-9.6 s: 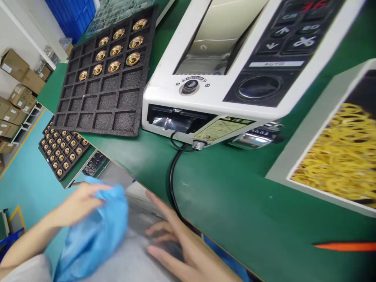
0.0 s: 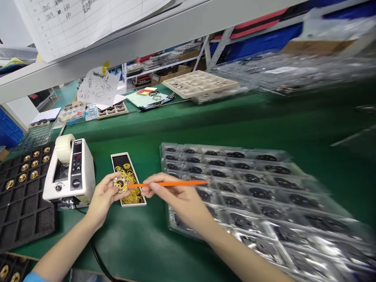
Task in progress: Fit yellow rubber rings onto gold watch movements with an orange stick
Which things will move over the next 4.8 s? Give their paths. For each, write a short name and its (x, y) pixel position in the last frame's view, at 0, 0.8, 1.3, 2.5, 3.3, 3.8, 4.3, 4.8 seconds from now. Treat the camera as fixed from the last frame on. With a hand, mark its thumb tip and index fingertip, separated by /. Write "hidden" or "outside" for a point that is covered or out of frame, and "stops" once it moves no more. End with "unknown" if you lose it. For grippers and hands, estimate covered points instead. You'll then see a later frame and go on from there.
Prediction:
orange stick: (167, 184) (163, 217) (149, 218) (146, 208) (148, 199) (221, 151) (189, 167) (150, 186)
gold watch case: (120, 184) (124, 187) (127, 193) (131, 203) (119, 188) (117, 187) (121, 190) (129, 193)
left hand: (122, 185)/(122, 174) (126, 190)/(125, 179) (129, 195)/(130, 182) (135, 213)/(136, 192) (122, 191)/(122, 182) (125, 190)/(118, 181) (129, 198)/(124, 182) (133, 201)/(133, 182)
right hand: (151, 183)/(145, 188) (145, 207)/(135, 201) (141, 210)/(128, 205) (139, 199)/(136, 200) (147, 199)/(148, 203) (221, 158)/(213, 158) unknown

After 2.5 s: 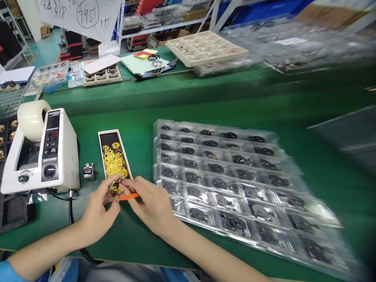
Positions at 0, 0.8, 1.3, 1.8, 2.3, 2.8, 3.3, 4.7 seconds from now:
orange stick: (134, 196) (134, 181) (220, 127) (188, 145) (141, 173) (144, 176) (137, 180) (138, 204)
gold watch case: (116, 188) (103, 172) (101, 171) (105, 174) (114, 179) (120, 184) (117, 184) (117, 191)
left hand: (119, 198)/(122, 176) (106, 177)/(106, 165) (109, 175)/(102, 163) (113, 183)/(108, 164) (119, 188)/(120, 165) (123, 194)/(125, 170) (121, 189)/(123, 176) (120, 192)/(122, 180)
right hand: (125, 185)/(121, 185) (132, 180)/(132, 185) (216, 134)/(205, 134) unknown

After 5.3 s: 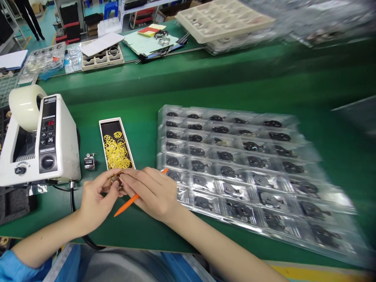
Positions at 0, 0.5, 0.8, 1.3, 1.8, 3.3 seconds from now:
orange stick: (140, 194) (138, 194) (159, 189) (140, 206) (142, 189) (145, 183)
gold watch case: (117, 183) (116, 181) (117, 181) (110, 186) (112, 179) (116, 183)
left hand: (119, 183)/(123, 171) (121, 183)/(122, 173) (126, 177)/(115, 177) (120, 189)/(111, 188) (125, 178)/(116, 185) (47, 199)/(53, 207)
right hand: (126, 180)/(119, 180) (126, 178)/(121, 180) (133, 173)/(131, 175) (122, 187)/(128, 200) (123, 178)/(131, 196) (125, 184)/(126, 188)

